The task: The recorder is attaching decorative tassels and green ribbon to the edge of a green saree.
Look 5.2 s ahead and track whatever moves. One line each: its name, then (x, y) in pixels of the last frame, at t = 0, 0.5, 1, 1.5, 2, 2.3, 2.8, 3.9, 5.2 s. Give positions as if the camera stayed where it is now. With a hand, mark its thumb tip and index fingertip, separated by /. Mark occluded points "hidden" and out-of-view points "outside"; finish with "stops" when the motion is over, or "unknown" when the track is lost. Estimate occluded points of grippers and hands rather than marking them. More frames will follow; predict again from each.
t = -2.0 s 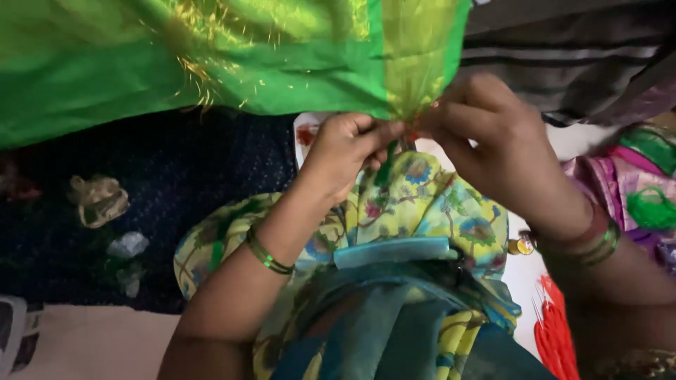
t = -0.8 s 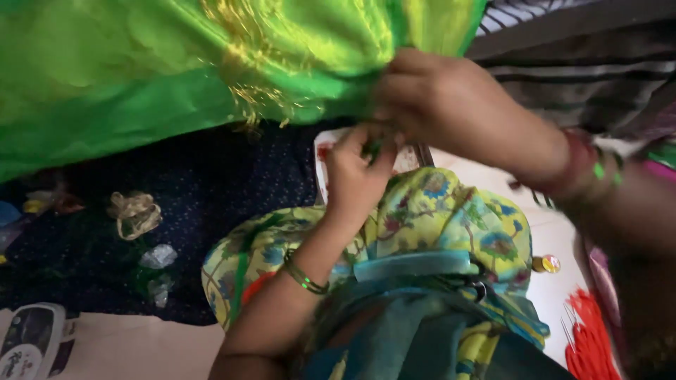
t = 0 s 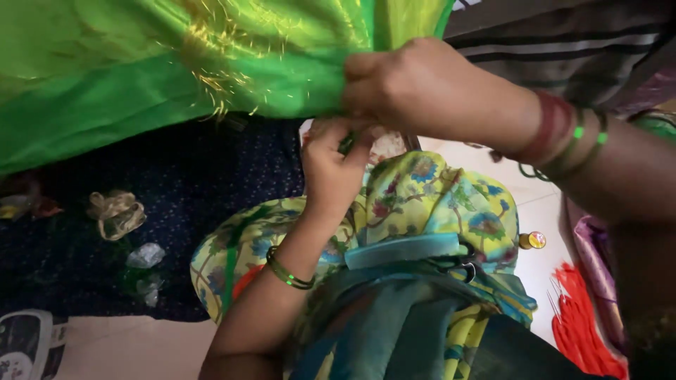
green and gold saree: (217, 61) (227, 60) (221, 55) (219, 52) (230, 61) (238, 60) (241, 65) (239, 65) (233, 62)
long green silk thread bundle: (349, 146) (378, 172) (353, 149) (365, 158) (378, 167) (382, 153) (385, 151) (370, 153) (373, 156)
left hand: (374, 131)/(369, 125) (379, 139)/(378, 133) (381, 139)/(377, 134) (376, 136)/(373, 126) (385, 132)/(380, 125) (369, 123)/(363, 123) (369, 122)/(364, 118) (386, 138)/(379, 138) (378, 133)/(380, 132)
right hand: (368, 117)/(357, 101) (393, 143)/(392, 123) (429, 146)/(407, 141) (378, 122)/(375, 104) (401, 121)/(399, 121) (397, 118)/(395, 120) (395, 121)/(399, 125) (391, 125)/(397, 124) (396, 133)/(393, 120)

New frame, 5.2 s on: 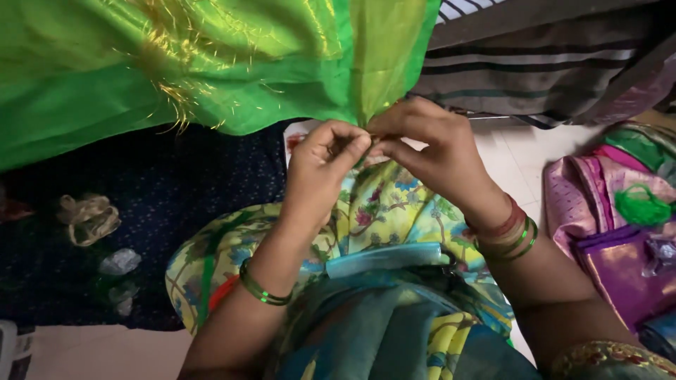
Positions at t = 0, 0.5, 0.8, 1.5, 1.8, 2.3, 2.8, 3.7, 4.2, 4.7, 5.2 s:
long green silk thread bundle: (357, 165) (363, 162) (373, 138) (373, 160) (376, 160) (368, 159) (367, 163) (364, 173) (368, 180) (374, 166) (367, 174)
left hand: (363, 140)/(365, 140) (376, 158)/(377, 147) (365, 159)/(376, 142) (359, 129)/(355, 130) (356, 150)/(358, 146) (354, 120)/(348, 126) (379, 149)/(379, 138) (366, 142)/(362, 141) (377, 156)/(372, 151) (364, 134)/(350, 141) (372, 154)/(368, 150)
right hand: (380, 142)/(376, 129) (396, 128)/(396, 121) (392, 139)/(393, 132) (406, 141)/(391, 133) (409, 142)/(392, 132) (408, 141)/(391, 132) (404, 145)/(394, 137) (391, 132)/(390, 120) (410, 144)/(418, 132) (413, 137)/(419, 135) (381, 159)/(386, 157)

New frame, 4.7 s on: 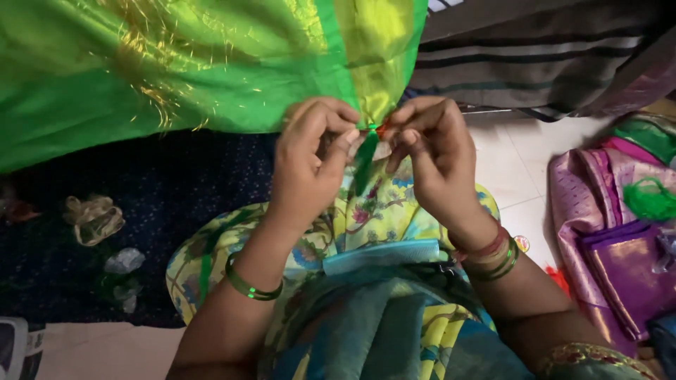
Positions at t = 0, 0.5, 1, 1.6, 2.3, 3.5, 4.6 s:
green and gold saree: (206, 65) (204, 62) (195, 64) (219, 57) (187, 74) (194, 65) (215, 82)
black-handled scissors: (445, 261) (445, 261) (445, 261) (435, 289) (447, 220) (451, 136) (427, 246)
long green silk thread bundle: (364, 160) (361, 168) (350, 168) (343, 159) (334, 150) (347, 148) (327, 225)
left hand: (354, 128)/(340, 135) (365, 149)/(362, 145) (351, 142)/(348, 142) (351, 107)/(347, 105) (324, 108)/(320, 109) (345, 109)/(355, 109) (323, 236)/(334, 240)
right hand: (404, 130)/(410, 128) (374, 154)/(379, 151) (370, 117)/(362, 116) (450, 307)/(437, 279) (470, 259)/(467, 246) (478, 182)/(492, 146) (474, 262)/(462, 245)

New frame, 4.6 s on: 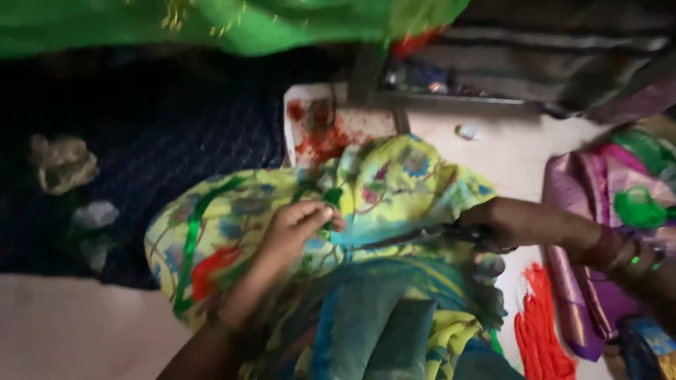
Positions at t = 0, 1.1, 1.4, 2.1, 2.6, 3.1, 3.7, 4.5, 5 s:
green and gold saree: (227, 23) (227, 23) (227, 23) (247, 1) (230, 3) (233, 5) (230, 14) (216, 7) outside
black-handled scissors: (438, 235) (461, 263) stops
long green silk thread bundle: (332, 201) (294, 212) (384, 172) (468, 201) (417, 152) (396, 151) (411, 156) (383, 159) (388, 144)
left hand: (326, 211)/(337, 217) (312, 129)/(305, 129) (401, 190)/(394, 155) (412, 96)/(414, 76) (404, 74)/(409, 69) (392, 116)/(394, 109) (397, 124)/(401, 118) (392, 118)/(402, 113) (387, 106)/(404, 111)
right hand: (476, 256)/(464, 238) (492, 86)/(489, 74) (413, 164)/(408, 150) (477, 165)/(479, 148) (461, 114)/(464, 113) (413, 132)/(404, 120) (427, 128)/(415, 126) (464, 79)/(493, 54) (425, 99)/(446, 97)

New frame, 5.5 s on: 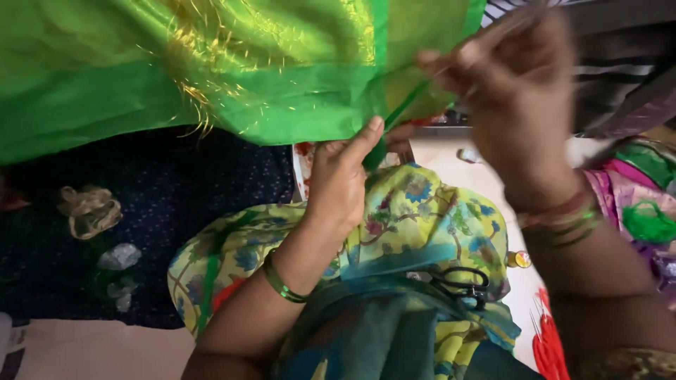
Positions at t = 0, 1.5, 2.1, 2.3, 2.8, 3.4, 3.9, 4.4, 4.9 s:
green and gold saree: (232, 65) (237, 68) (240, 80) (231, 83) (227, 70) (234, 71) (237, 69) (222, 69) (224, 65)
light blue comb: (396, 262) (396, 262) (386, 270) (389, 271) (460, 148) (445, 142) (381, 269) stops
long green silk thread bundle: (380, 146) (372, 159) (353, 169) (360, 153) (348, 181) (362, 173) (376, 166) (370, 183) (375, 178)
left hand: (377, 122)/(388, 111) (366, 147)/(367, 139) (380, 125)/(381, 119) (382, 121)/(386, 125) (376, 118)/(382, 125) (373, 122)/(380, 130) (378, 143)/(390, 147) (375, 138)/(380, 134) (379, 143)/(375, 132)
right hand: (467, 48)/(494, 31) (385, 136)/(370, 140) (400, 276)/(387, 263) (403, 273)/(386, 262) (437, 166)/(406, 146) (419, 161)/(397, 140) (404, 215)/(407, 200) (387, 145)/(380, 151) (389, 138)/(378, 144)

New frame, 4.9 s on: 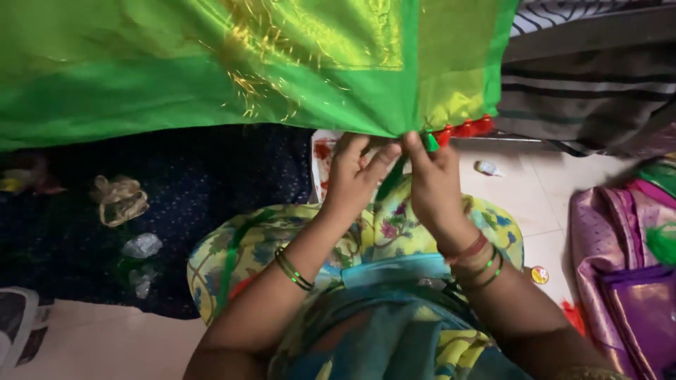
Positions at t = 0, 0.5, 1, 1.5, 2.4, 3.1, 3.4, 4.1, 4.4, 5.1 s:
green and gold saree: (254, 63) (248, 64) (244, 60) (259, 71) (248, 77) (249, 71) (246, 63) (259, 62) (258, 61) (245, 55)
long green silk thread bundle: (391, 179) (417, 161) (405, 162) (391, 162) (383, 154) (368, 190) (361, 195) (374, 192) (377, 186) (371, 181)
left hand: (397, 145)/(394, 134) (409, 144)/(414, 140) (399, 142)/(394, 153) (381, 131)/(390, 132) (377, 137)/(387, 141) (392, 152)/(387, 158) (377, 148)/(380, 146) (387, 148)/(383, 143) (382, 158)/(382, 147) (374, 149)/(370, 144)
right hand: (407, 141)/(395, 147) (435, 135)/(445, 130) (401, 127)/(404, 122) (599, 200)/(605, 166) (418, 186)/(408, 151) (403, 143)/(390, 136) (374, 144)/(366, 130) (392, 126)/(390, 103) (415, 151)/(409, 133) (392, 123)/(397, 115)

